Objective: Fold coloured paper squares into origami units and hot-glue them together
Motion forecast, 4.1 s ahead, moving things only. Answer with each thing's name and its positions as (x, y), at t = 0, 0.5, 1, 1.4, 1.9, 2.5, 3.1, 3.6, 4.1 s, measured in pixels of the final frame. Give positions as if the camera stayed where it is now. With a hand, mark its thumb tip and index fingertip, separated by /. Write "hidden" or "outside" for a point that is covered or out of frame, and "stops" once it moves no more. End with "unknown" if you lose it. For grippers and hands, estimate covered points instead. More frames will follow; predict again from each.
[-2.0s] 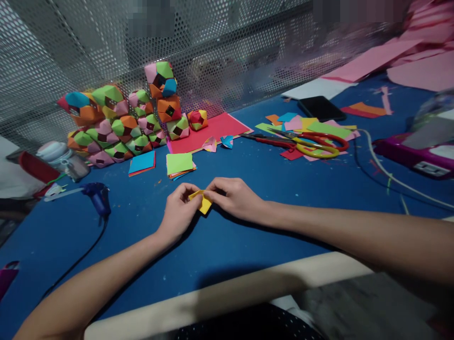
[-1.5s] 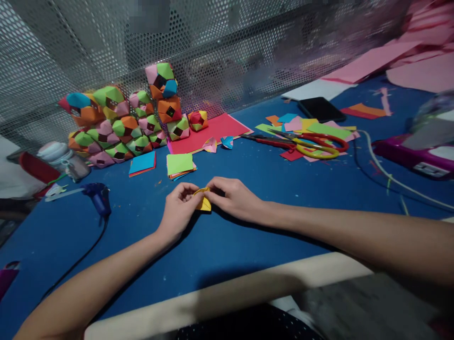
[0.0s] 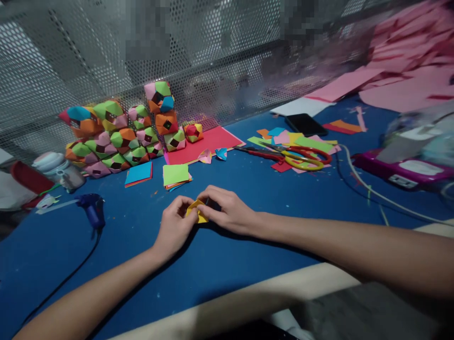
yellow folded origami unit: (197, 212) (196, 208) (231, 165) (231, 172) stops
light green paper square: (176, 175) (176, 175) (176, 175) (176, 175) (164, 180) (162, 180) (173, 183) (176, 181) (169, 202)
left hand: (198, 208)/(196, 209) (199, 209)/(196, 205) (200, 204)/(202, 205) (202, 200)/(204, 210) (205, 209)/(208, 216) (201, 207)/(204, 217) (177, 187)/(179, 185) (185, 188)/(188, 185) (177, 182)/(187, 180)
right hand: (199, 207)/(198, 206) (202, 200)/(202, 206) (227, 154)/(225, 159) (175, 191)/(170, 181) (184, 187)/(180, 186) (184, 179)/(183, 182) (205, 175)/(210, 180) (203, 183)/(204, 186) (203, 209)/(192, 207)

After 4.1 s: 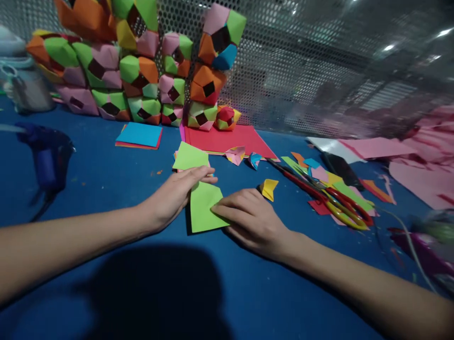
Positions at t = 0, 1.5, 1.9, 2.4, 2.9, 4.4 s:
light green paper square: (206, 207) (216, 223) (220, 228) (222, 203) (225, 221) (220, 231)
left hand: (209, 170)/(218, 172) (196, 212)/(217, 205) (191, 229)/(199, 232) (197, 193)/(197, 196) (201, 203)/(205, 201) (192, 211)/(204, 216)
right hand: (226, 222)/(211, 214) (228, 214)/(217, 202) (242, 226)/(227, 224) (233, 205)/(237, 181) (235, 212)/(226, 197) (230, 234)/(223, 232)

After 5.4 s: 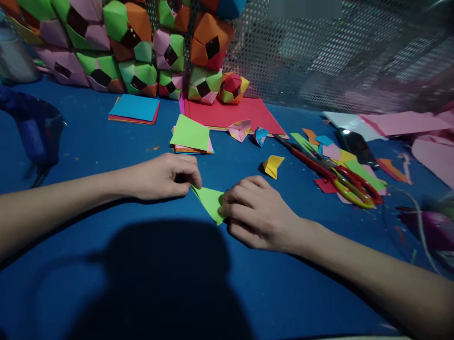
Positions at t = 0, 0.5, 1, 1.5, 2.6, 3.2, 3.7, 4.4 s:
light green paper square: (211, 202) (212, 202) (210, 200) (211, 199) (218, 207) (223, 202) (220, 206) (223, 196)
left hand: (188, 186)/(199, 192) (188, 186)/(199, 190) (188, 182)/(197, 188) (204, 184)/(198, 186) (218, 211)/(215, 208) (216, 213)/(214, 208) (215, 210)/(209, 205) (203, 196)/(220, 176)
right hand: (227, 218)/(223, 217) (232, 219)/(222, 217) (229, 214)/(222, 216) (228, 214)/(223, 215) (229, 213)/(220, 212) (243, 215)/(239, 213) (234, 208)/(226, 202) (270, 190)/(262, 190)

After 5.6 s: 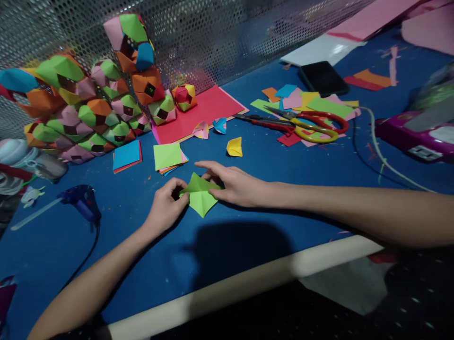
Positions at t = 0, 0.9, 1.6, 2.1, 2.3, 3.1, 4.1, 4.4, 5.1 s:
light green paper square: (200, 195) (201, 205) (200, 196) (200, 198) (201, 197) (194, 195) (191, 185) (199, 197) (199, 198)
left hand: (187, 194)/(188, 192) (185, 201)/(192, 198) (189, 193)/(188, 183) (193, 192)/(188, 189) (195, 193)/(189, 187) (192, 194)/(182, 187) (185, 187)/(178, 183) (195, 192)/(189, 184) (192, 193)/(193, 185)
right hand: (213, 190)/(193, 167) (210, 194)/(192, 190) (207, 186)/(196, 170) (207, 188)/(198, 175) (207, 185)/(200, 173) (205, 183)/(202, 171) (207, 186)/(200, 173) (211, 188)/(197, 175) (205, 186)/(200, 175)

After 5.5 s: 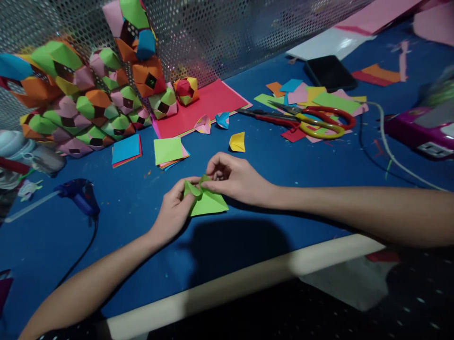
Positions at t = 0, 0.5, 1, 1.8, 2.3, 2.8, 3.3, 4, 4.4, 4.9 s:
left hand: (198, 190)/(202, 182) (203, 193)/(202, 196) (201, 192)/(198, 195) (201, 193)/(203, 190) (204, 196)/(201, 196) (197, 192)/(204, 192) (202, 194)/(198, 200) (198, 193)/(201, 193) stops
right hand: (204, 185)/(211, 176) (203, 187)/(206, 189) (207, 188)/(204, 190) (205, 188)/(206, 190) (206, 192)/(207, 193) (211, 193)/(204, 198) (207, 192)/(203, 191) (210, 193)/(204, 196) (209, 194)/(205, 194) (205, 194)/(207, 193)

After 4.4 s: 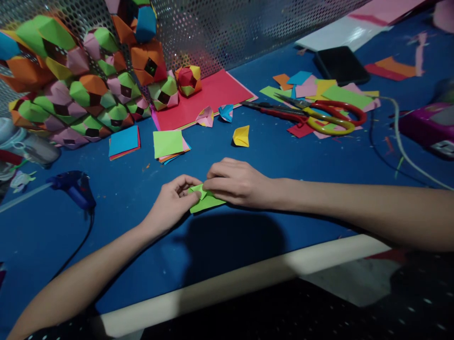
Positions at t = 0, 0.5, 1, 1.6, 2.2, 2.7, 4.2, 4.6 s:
light green paper square: (204, 198) (204, 196) (204, 196) (202, 195) (200, 190) (199, 186) stops
left hand: (203, 192)/(202, 189) (202, 190)/(201, 188) (201, 190)/(199, 188) (199, 186)/(198, 188) (199, 182)/(196, 180) (203, 181)/(197, 183) (208, 181)/(200, 182) (202, 183)/(200, 178)
right hand: (210, 189)/(205, 189) (206, 189)/(208, 188) (207, 186)/(207, 189) (207, 184)/(207, 187) (210, 179)/(208, 185) (208, 174)/(207, 183) (208, 169)/(204, 173) (207, 173)/(205, 176)

